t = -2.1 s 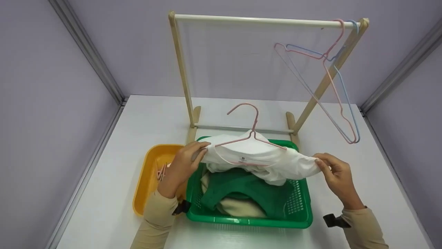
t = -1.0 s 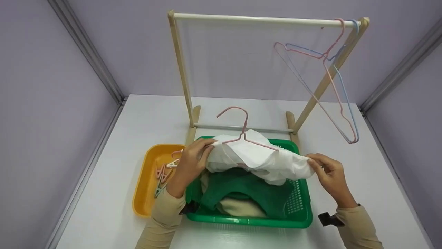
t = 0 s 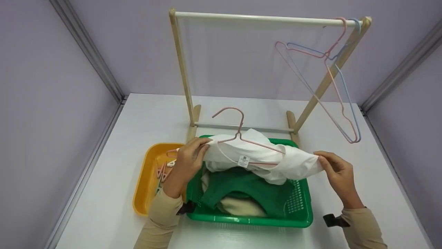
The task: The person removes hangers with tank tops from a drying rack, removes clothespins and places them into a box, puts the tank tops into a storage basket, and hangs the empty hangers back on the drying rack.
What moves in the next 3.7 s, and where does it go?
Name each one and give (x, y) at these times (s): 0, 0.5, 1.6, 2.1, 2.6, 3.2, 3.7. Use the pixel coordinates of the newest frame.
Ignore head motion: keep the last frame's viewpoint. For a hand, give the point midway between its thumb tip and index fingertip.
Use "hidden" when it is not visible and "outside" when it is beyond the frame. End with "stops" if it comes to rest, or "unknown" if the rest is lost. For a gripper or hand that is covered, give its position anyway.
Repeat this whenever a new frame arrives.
pink wire hanger: (239, 141) (243, 144) (234, 141) (230, 141) (222, 143) (221, 143) (227, 148)
right hand: (317, 156) (296, 161) (310, 156) (307, 155) (305, 157) (300, 160) (303, 157)

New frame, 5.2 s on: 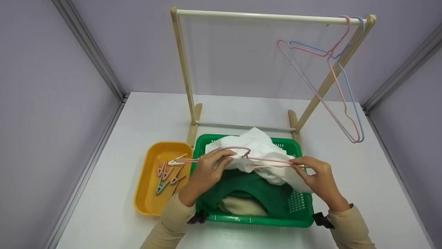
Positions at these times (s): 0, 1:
pink wire hanger: (244, 158) (249, 140)
left hand: (234, 156) (233, 136)
right hand: (292, 162) (294, 151)

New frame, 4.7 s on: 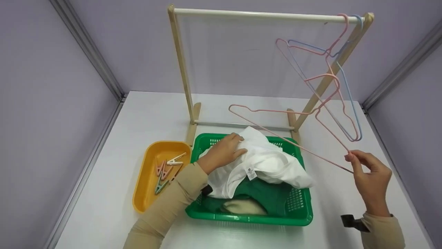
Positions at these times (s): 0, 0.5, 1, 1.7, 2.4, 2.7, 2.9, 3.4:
pink wire hanger: (314, 118) (317, 108) (312, 97) (317, 82) (322, 67) (321, 63) (319, 61) (313, 64)
left hand: (245, 145) (251, 147) (251, 152) (247, 153) (237, 157) (235, 158) stops
right hand: (348, 152) (351, 148) (349, 139) (347, 127) (346, 113) (345, 107) (344, 103) (338, 106)

